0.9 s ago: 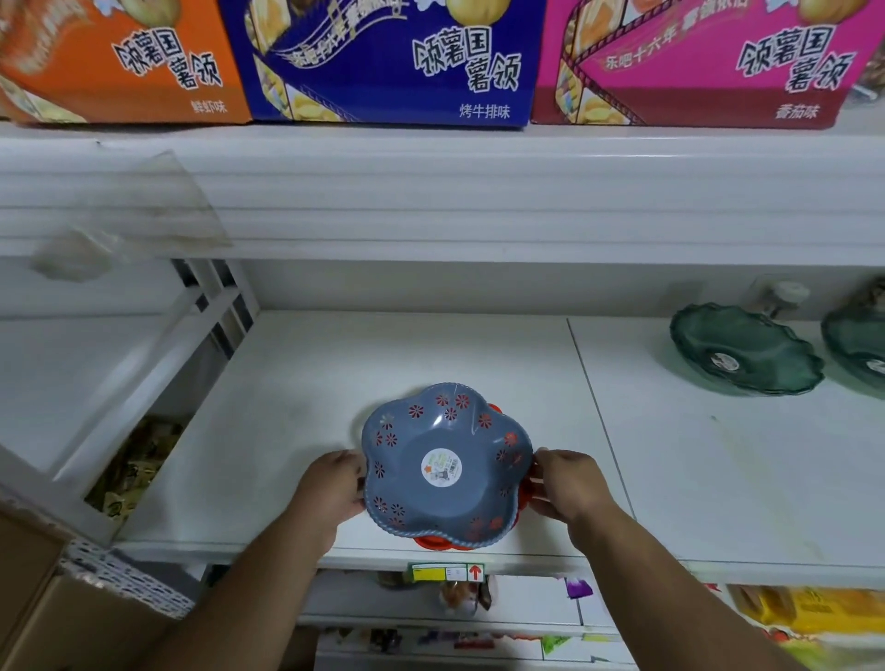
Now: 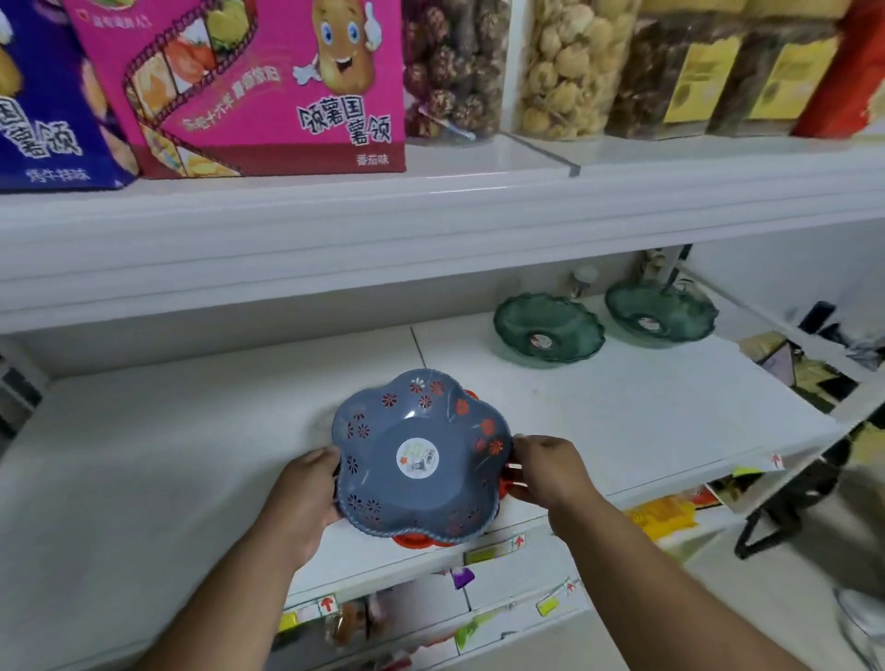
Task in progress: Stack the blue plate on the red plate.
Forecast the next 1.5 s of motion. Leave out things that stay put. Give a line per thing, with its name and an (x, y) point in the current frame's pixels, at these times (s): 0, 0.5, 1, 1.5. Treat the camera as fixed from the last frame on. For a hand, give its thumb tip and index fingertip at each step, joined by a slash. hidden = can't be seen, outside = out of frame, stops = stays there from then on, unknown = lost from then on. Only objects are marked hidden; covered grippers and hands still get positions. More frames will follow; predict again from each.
stacked blue and red flower-shaped plates: (420, 458) (580, 444) (620, 437) (639, 432)
left hand: (350, 454)/(371, 457) (521, 448)/(534, 457) (562, 437)/(576, 438) (590, 437)/(602, 442)
right hand: (515, 454)/(505, 469) (670, 436)/(657, 454) (707, 424)/(691, 441) (716, 415)/(700, 427)

